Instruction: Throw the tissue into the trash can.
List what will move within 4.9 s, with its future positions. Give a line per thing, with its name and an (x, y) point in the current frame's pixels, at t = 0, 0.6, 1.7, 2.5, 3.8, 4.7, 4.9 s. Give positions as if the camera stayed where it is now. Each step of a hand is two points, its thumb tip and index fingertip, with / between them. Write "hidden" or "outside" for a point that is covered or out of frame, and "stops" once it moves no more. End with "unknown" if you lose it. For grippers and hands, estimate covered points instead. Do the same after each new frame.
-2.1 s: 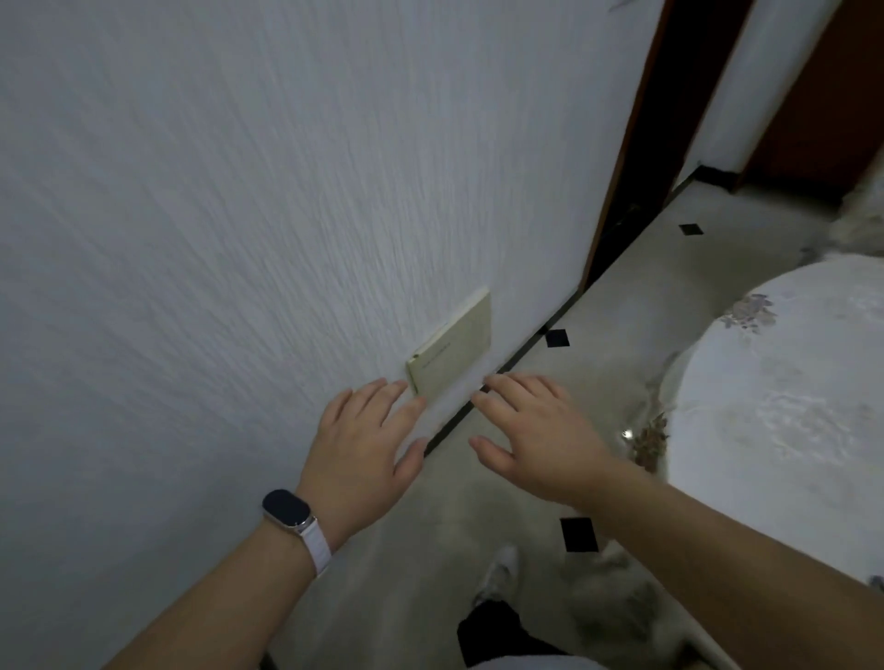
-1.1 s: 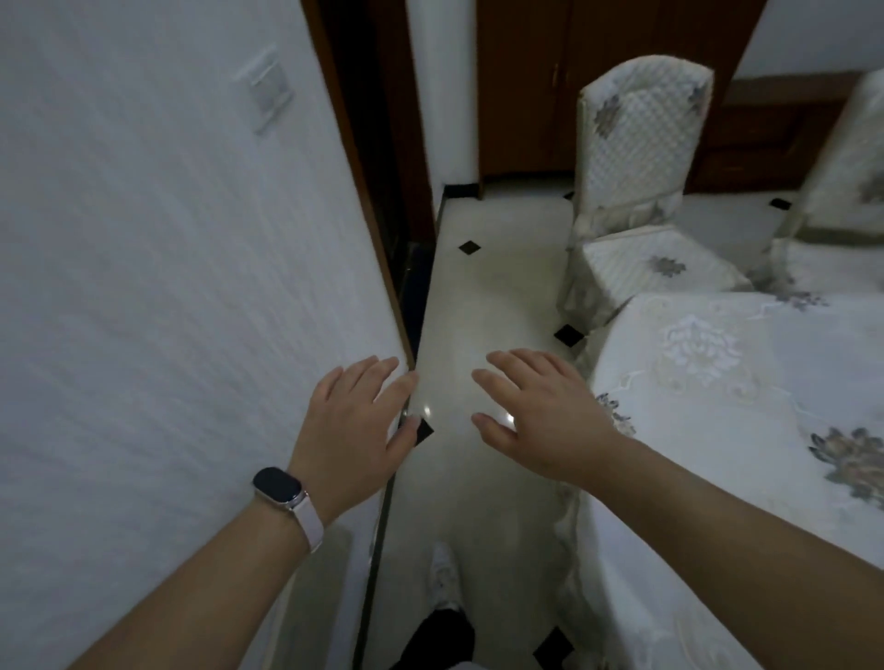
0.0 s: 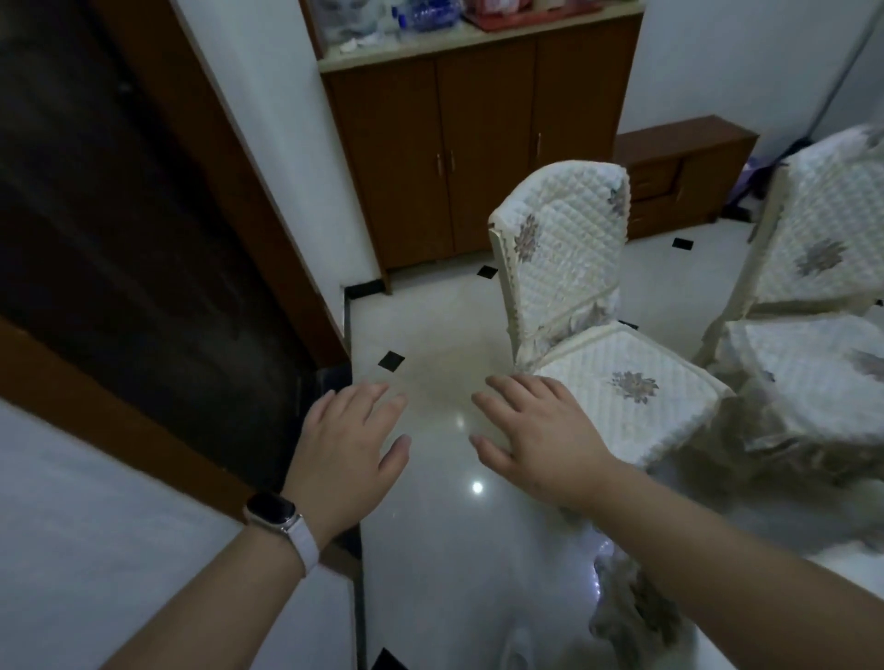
dining chair with cream quilted cover: (580, 318) (580, 318) (580, 318) (580, 318) (580, 318) (587, 310) (606, 314)
left hand: (402, 438)/(396, 405) (409, 284)/(410, 272) (404, 131)/(408, 126) (521, 101)/(534, 96) (562, 157)/(579, 167) (590, 151)/(605, 172) (613, 148)/(629, 169)
right hand: (479, 435)/(486, 402) (465, 277)/(478, 266) (433, 137)/(444, 137) (542, 122)/(557, 128) (543, 169)/(549, 187) (569, 161)/(558, 181) (592, 152)/(579, 180)

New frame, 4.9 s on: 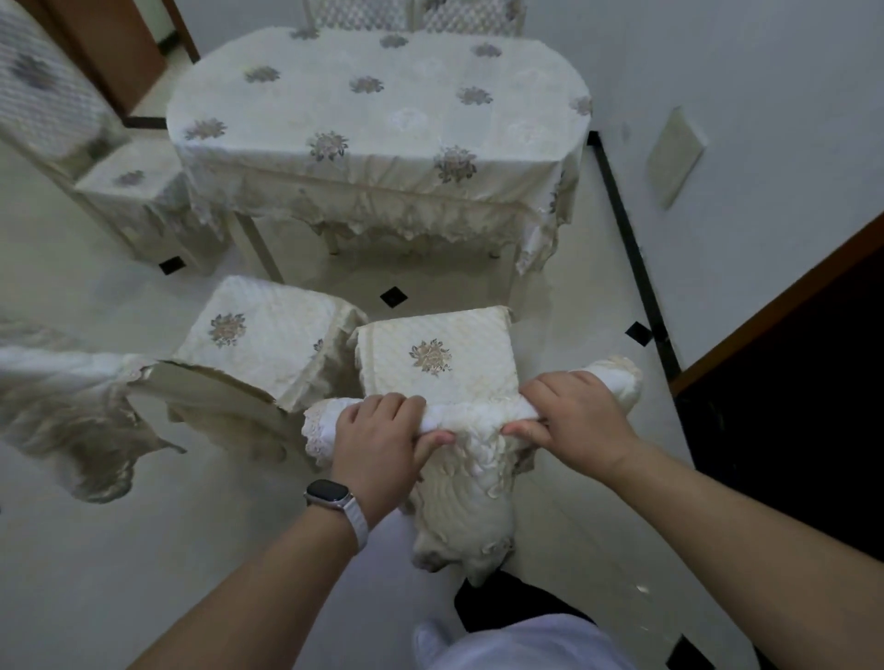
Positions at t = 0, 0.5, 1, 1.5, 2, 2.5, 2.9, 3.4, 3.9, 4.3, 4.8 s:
dining chair with cream quilted cover: (456, 407) (445, 331) (447, 294) (416, 285) (431, 275) (446, 262) (455, 259) (458, 269) (456, 253) stops
left hand: (450, 424)/(415, 416) (415, 286)/(393, 290) (407, 220)/(393, 222) (364, 197)/(360, 199) (385, 183)/(385, 182) (409, 157)/(404, 159) (432, 158)/(424, 159) (437, 166)/(430, 166) (424, 134)/(419, 135) (430, 122)/(425, 125) (446, 126)/(441, 127)
right hand: (508, 415)/(535, 398) (484, 281)/(509, 279) (471, 214)/(496, 220) (421, 200)/(457, 215) (446, 179)/(480, 192) (469, 154)/(495, 166) (491, 149)/(512, 159) (490, 161)/(513, 169) (473, 127)/(496, 140) (476, 119)/(498, 131) (490, 123)/(510, 132)

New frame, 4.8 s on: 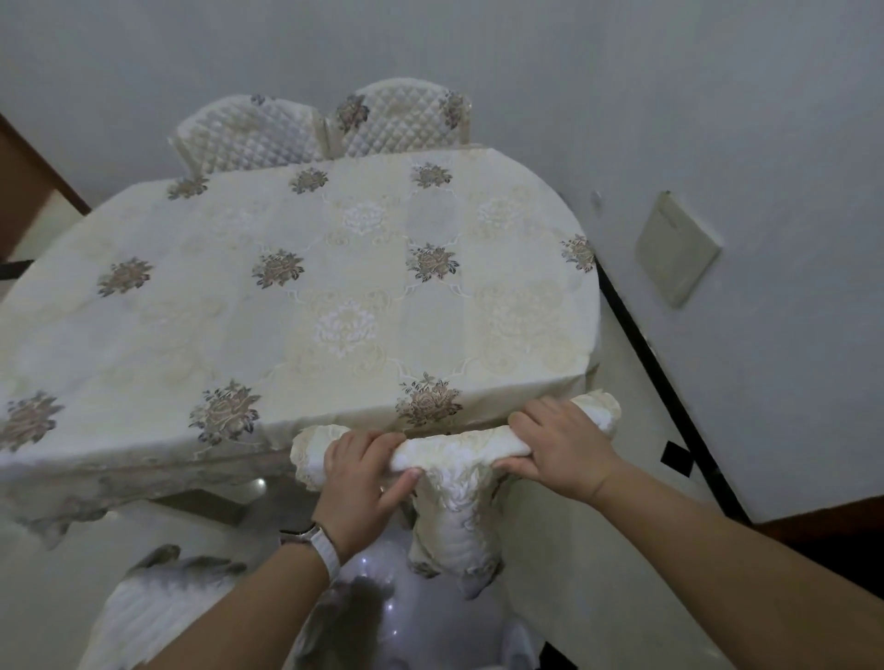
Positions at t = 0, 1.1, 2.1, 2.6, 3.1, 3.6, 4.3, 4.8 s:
cream quilted dining chair with floral top: (152, 615) (152, 615) (152, 615) (152, 615) (152, 615) (152, 615) outside outside
left hand: (416, 467)/(403, 443) (362, 560)/(349, 521) unknown
right hand: (494, 453)/(525, 430) (433, 516)/(428, 477) unknown

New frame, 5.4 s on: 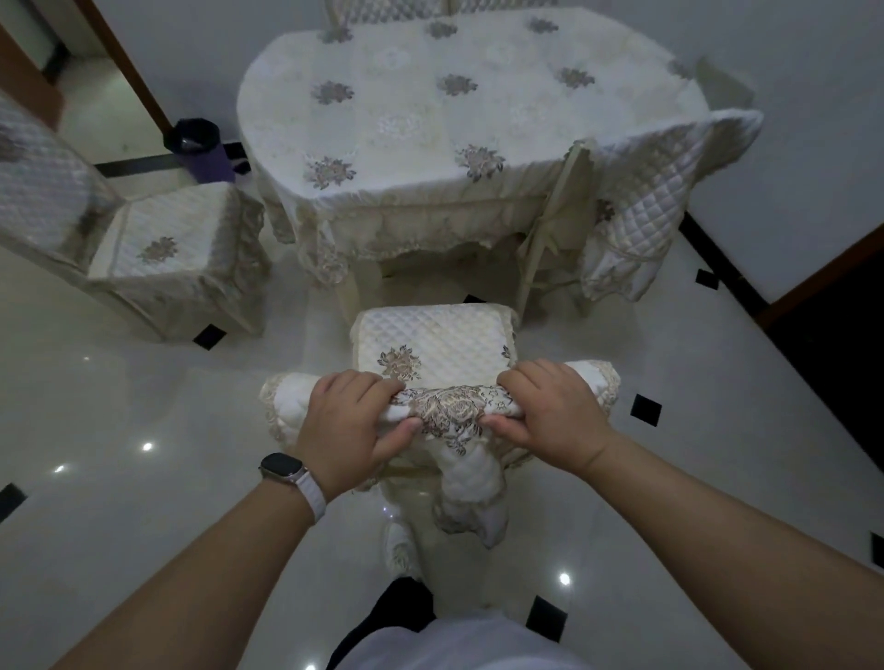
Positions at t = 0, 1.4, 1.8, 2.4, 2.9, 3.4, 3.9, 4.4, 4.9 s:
cream quilted dining chair with floral top: (445, 407) (448, 275) (459, 260) (464, 240) (468, 232) (469, 221) (495, 206) stops
left hand: (413, 414)/(395, 390) (443, 188)/(426, 194) (466, 170)/(441, 185) (465, 163)/(446, 168) (473, 150)/(454, 162) (462, 152)/(449, 154) (310, 176)/(297, 170) (10, 216)/(3, 208) outside
right hand: (482, 406)/(510, 385) (489, 193)/(507, 190) (505, 180)/(516, 176) (504, 161)/(514, 157) (507, 157)/(517, 155) (497, 142)/(492, 143) (361, 157)/(356, 150) (80, 172)/(83, 162) outside

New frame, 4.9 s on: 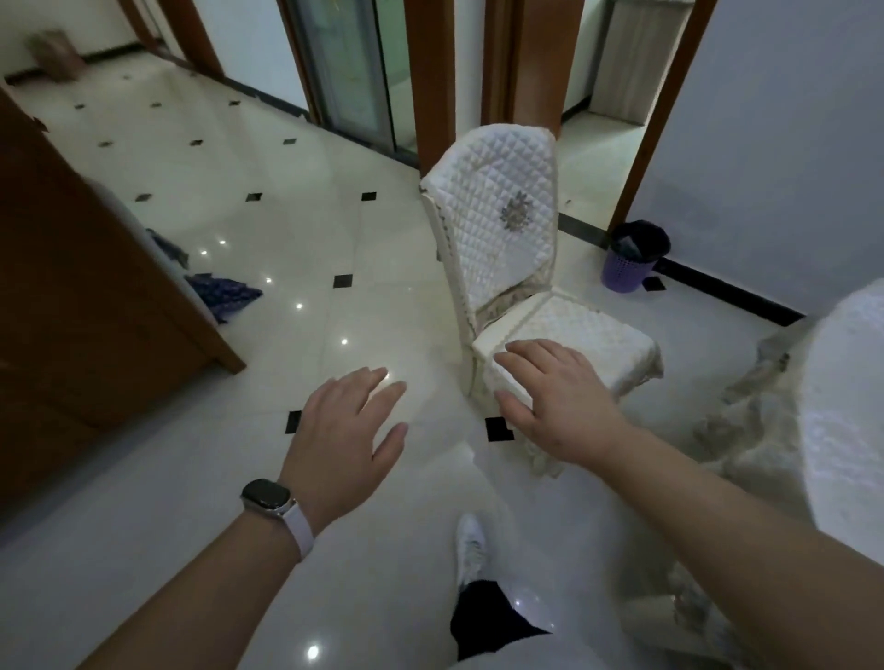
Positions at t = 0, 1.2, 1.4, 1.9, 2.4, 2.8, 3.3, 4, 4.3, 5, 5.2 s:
dining chair with cream quilted cover: (525, 290) (525, 290) (525, 290) (525, 290) (525, 290) (525, 290) (525, 290) (516, 287) (517, 290) (540, 306) (545, 313)
left hand: (397, 425)/(394, 391) (291, 161)/(298, 152) (303, 148)/(310, 142) (380, 96)/(387, 93) (482, 97)/(494, 99) (508, 110)/(523, 113) (483, 122)/(497, 133) (469, 126)/(491, 139) (472, 125)/(496, 139) (517, 121)/(541, 135) (529, 121)/(553, 135)
right hand: (501, 392)/(504, 363) (333, 154)/(346, 147) (344, 148)/(357, 141) (415, 108)/(427, 109) (491, 112)/(507, 118) (496, 126)/(512, 134) (462, 134)/(471, 148) (441, 139)/(451, 157) (456, 142)/(459, 164) (499, 125)/(501, 155) (512, 134)/(515, 161)

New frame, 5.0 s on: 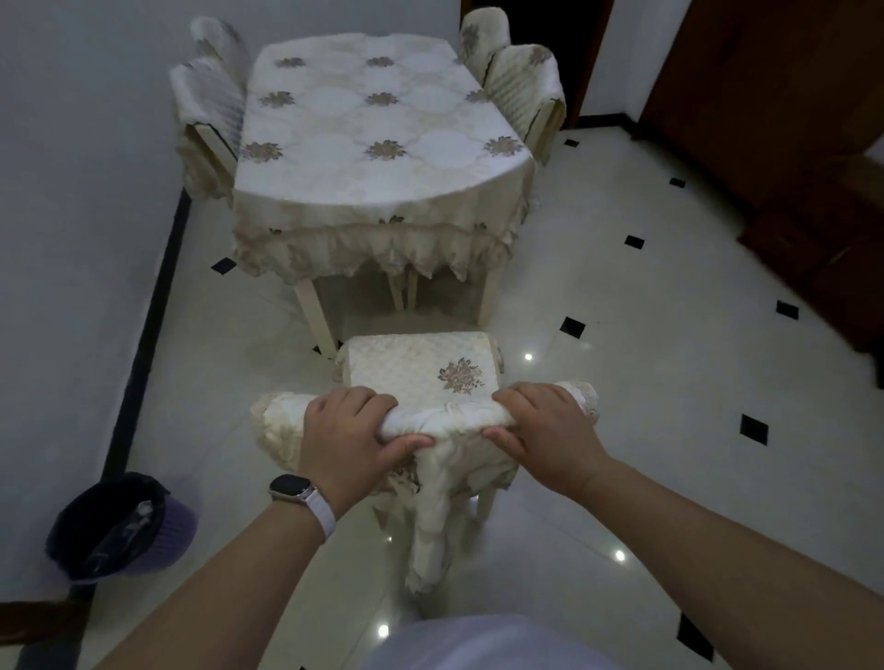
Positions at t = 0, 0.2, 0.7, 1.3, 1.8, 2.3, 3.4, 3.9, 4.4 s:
dining chair with cream quilted cover: (435, 421) (438, 406) (438, 380) (447, 338) (445, 314) (445, 314) (425, 303) (429, 308) (423, 304)
left hand: (427, 432)/(387, 413) (428, 396)/(391, 380) (441, 347)/(409, 337) (482, 267)/(446, 276) (471, 221)/(438, 236) (472, 219)/(440, 229) (423, 220)/(401, 226) (423, 235)/(405, 236) (425, 236)/(412, 232)
right hand: (487, 419)/(501, 400) (483, 386)/(497, 370) (487, 340)/(504, 333) (523, 255)/(523, 258) (509, 213)/(513, 222) (512, 215)/(516, 223) (458, 223)/(467, 224) (456, 229)/(462, 228) (457, 236)/(458, 227)

